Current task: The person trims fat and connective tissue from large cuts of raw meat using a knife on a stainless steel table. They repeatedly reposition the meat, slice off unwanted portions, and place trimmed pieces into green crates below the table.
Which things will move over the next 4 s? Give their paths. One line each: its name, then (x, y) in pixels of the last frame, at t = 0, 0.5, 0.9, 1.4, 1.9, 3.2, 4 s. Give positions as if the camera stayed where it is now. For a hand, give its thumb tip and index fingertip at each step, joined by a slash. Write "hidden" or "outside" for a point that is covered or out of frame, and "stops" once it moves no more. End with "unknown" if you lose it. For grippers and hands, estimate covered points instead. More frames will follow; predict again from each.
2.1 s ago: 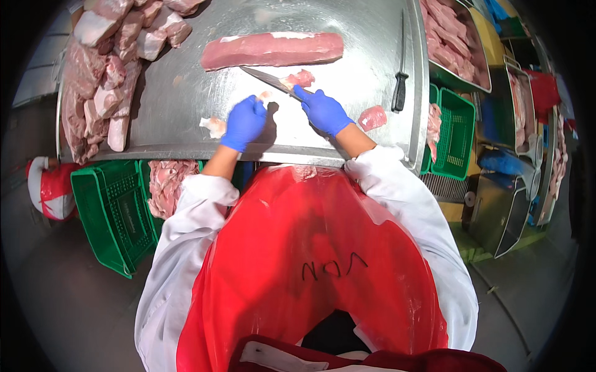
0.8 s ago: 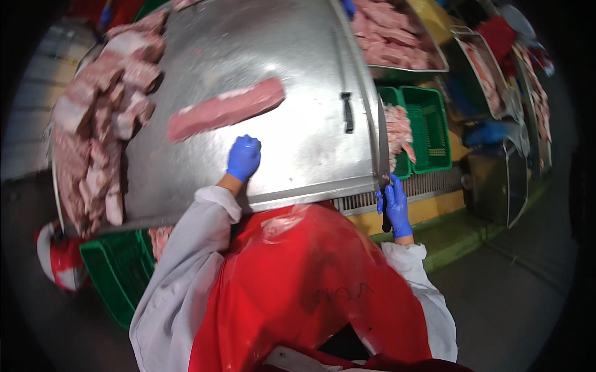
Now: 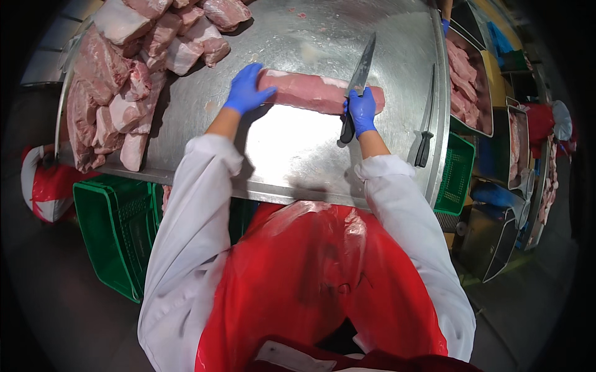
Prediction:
large black-handled knife: (358, 84) (371, 86) (374, 83) (338, 120) (396, 179) (319, 169) (377, 98)
lean pink pork loin: (317, 93) (344, 132) (351, 133) (342, 132) (348, 129) (338, 129) (335, 132)
left hand: (274, 90)/(263, 71) (326, 136)/(318, 129) (333, 127)/(331, 129) (322, 121)/(322, 124) (321, 124)/(311, 119) (304, 155)/(306, 156) (186, 182)/(175, 176)
right hand: (352, 91)/(354, 91) (367, 94)/(374, 96) (369, 96)/(376, 96) (341, 130)/(344, 105) (400, 202)/(400, 164) (336, 178)/(313, 158) (380, 105)/(377, 83)

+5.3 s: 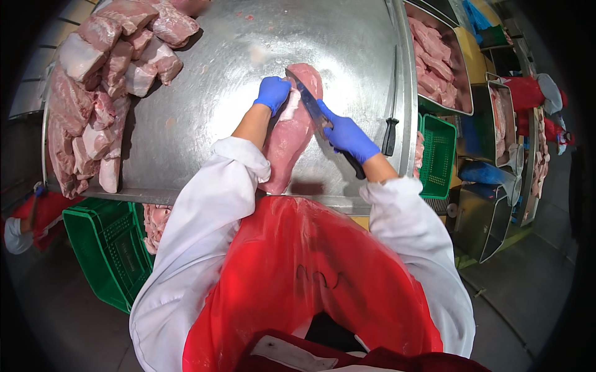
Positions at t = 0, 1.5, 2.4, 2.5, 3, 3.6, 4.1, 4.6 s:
large black-handled knife: (319, 118) (286, 153) (330, 181) (341, 187) (389, 198) (400, 189) (351, 151) (280, 122)
lean pink pork loin: (292, 128) (302, 116) (302, 116) (302, 116) (298, 109) hidden hidden hidden
long fatty pork loin: hidden hidden hidden hidden hidden hidden (68, 95) (67, 83)
long strip of fat and meat: (291, 102) (191, 118) hidden hidden hidden hidden hidden hidden
left hand: (288, 80)/(285, 86) (128, 155)/(131, 132) (254, 144)/(240, 132) (249, 138)/(242, 131) (301, 113)/(277, 82) (312, 75)/(316, 69) (163, 216)/(160, 211) (86, 76)/(65, 95)
right hand: (321, 123)/(318, 99) (295, 164)/(285, 135) (344, 195)/(335, 172) (355, 206)/(350, 181) (381, 218)/(398, 199) (389, 211)/(408, 193) (355, 178)/(363, 152) (290, 150)/(292, 115)

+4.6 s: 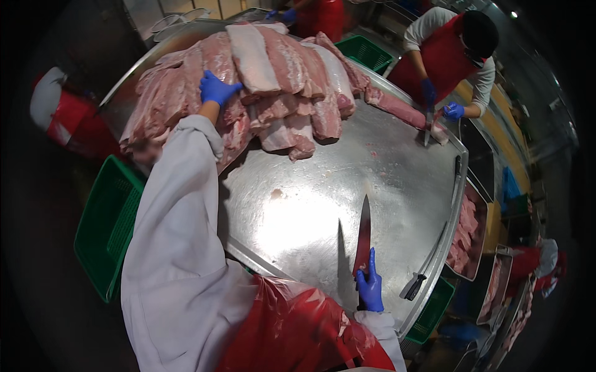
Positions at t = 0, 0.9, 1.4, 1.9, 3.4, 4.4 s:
large black-handled knife: (363, 251) (370, 289) (391, 272) (389, 244) (381, 291) (341, 266)
long fatty pork loin: (220, 67) (259, 147) (368, 234) (373, 248) (371, 247) (367, 249)
left hand: (237, 83)/(204, 72) (237, 167)/(237, 130) (335, 247)/(342, 215) (310, 257)/(313, 228) (360, 249)/(360, 243) (366, 222)/(365, 221)
right hand: (359, 273)/(373, 251) (362, 303)/(382, 289) (379, 285)/(395, 271) (382, 251)/(401, 237) (369, 300)/(392, 288) (336, 269)/(353, 252)

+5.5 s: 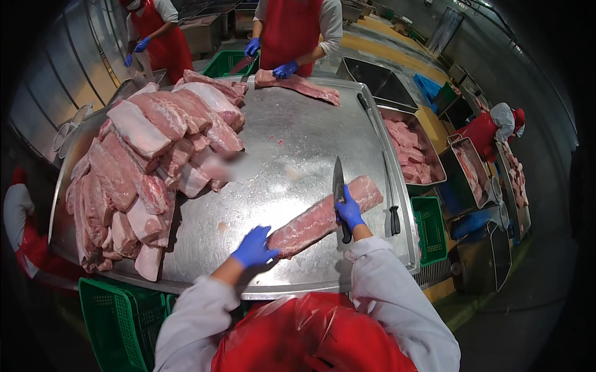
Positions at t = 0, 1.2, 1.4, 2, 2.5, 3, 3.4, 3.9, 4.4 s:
large black-handled knife: (340, 197) (330, 185) (329, 184) (337, 191) (335, 192) (376, 204) (332, 208) (350, 216) (340, 222)
long fatty pork loin: (322, 218) (334, 226) (334, 226) (334, 226) (334, 226) (338, 222) (330, 224) (332, 220) (335, 219)
left hand: (276, 251)/(269, 228) (297, 245)/(291, 236) (288, 245)/(281, 237) (261, 243)/(256, 239) (264, 218)/(261, 213) (317, 193)/(314, 197) (310, 195)/(308, 200) (320, 186)/(316, 188) (326, 176)/(324, 176)
right hand: (338, 204)/(346, 184) (333, 192)/(328, 172) (335, 191)/(328, 171) (342, 195)/(334, 176) (343, 204)/(337, 184) (378, 217)/(381, 190) (338, 215)/(327, 197) (355, 219)/(340, 206) (344, 223)/(329, 210)

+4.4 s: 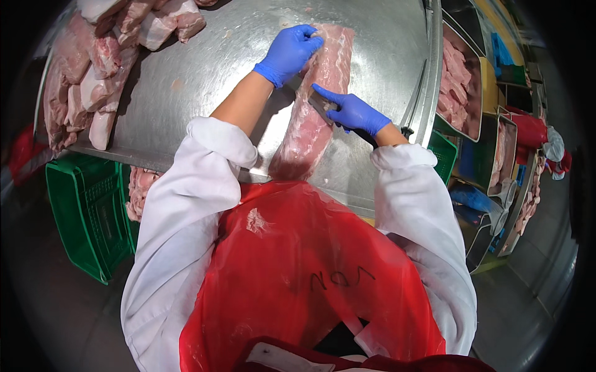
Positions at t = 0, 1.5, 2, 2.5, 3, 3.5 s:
large black-handled knife: (326, 110) (343, 129) (383, 153) (399, 193) (368, 117) (365, 82)
long fatty pork loin: (315, 104) (300, 112) (312, 102) (345, 80) (310, 93) (322, 114)
thin sinew trimming: (310, 58) (126, 257) hidden hidden hidden hidden
left hand: (321, 40)/(320, 41) (124, 249)/(119, 245) (320, 98)/(289, 74) (297, 84)/(303, 55) (297, 96)/(270, 70) (330, 86)/(346, 67)
right hand: (330, 113)/(316, 88) (351, 154)/(356, 124) (372, 169)/(393, 147) (389, 201)/(409, 185) (360, 124)/(381, 108) (367, 80)/(379, 68)

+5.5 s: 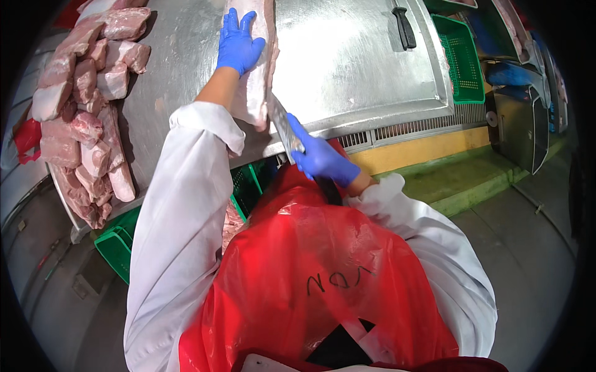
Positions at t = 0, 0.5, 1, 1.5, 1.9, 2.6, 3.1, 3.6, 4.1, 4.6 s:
large black-handled knife: (293, 144) (419, 119) (397, 56) (241, 56) (315, 69) (268, 107) (244, 132) (284, 68) (259, 79) (278, 133)
long fatty pork loin: (253, 56) (236, 31) (252, 42) (244, 44) (233, 57) (233, 61) (209, 82) (209, 82) (219, 79) (212, 85)
ragged pink meat trimming: hidden hidden hidden (215, 59) (206, 108) (228, 101) (176, 132) hidden hidden hidden
left hand: (260, 38)/(251, 12) (229, 31)/(228, 24) (242, 29)/(227, 32) (198, 37)/(203, 38) (180, 120)/(162, 115) (226, 105)/(223, 101) (165, 131)/(161, 123) (191, 220)/(177, 214) (225, 123)/(223, 131) (217, 124)/(220, 128)
right hand: (294, 155)/(294, 120) (418, 140)/(428, 102) (400, 75)/(401, 40) (243, 60)/(231, 36) (335, 80)/(301, 45) (270, 111)/(244, 89) (240, 133)/(214, 116) (297, 82)/(273, 49) (269, 91)/(250, 59) (289, 138)/(263, 113)

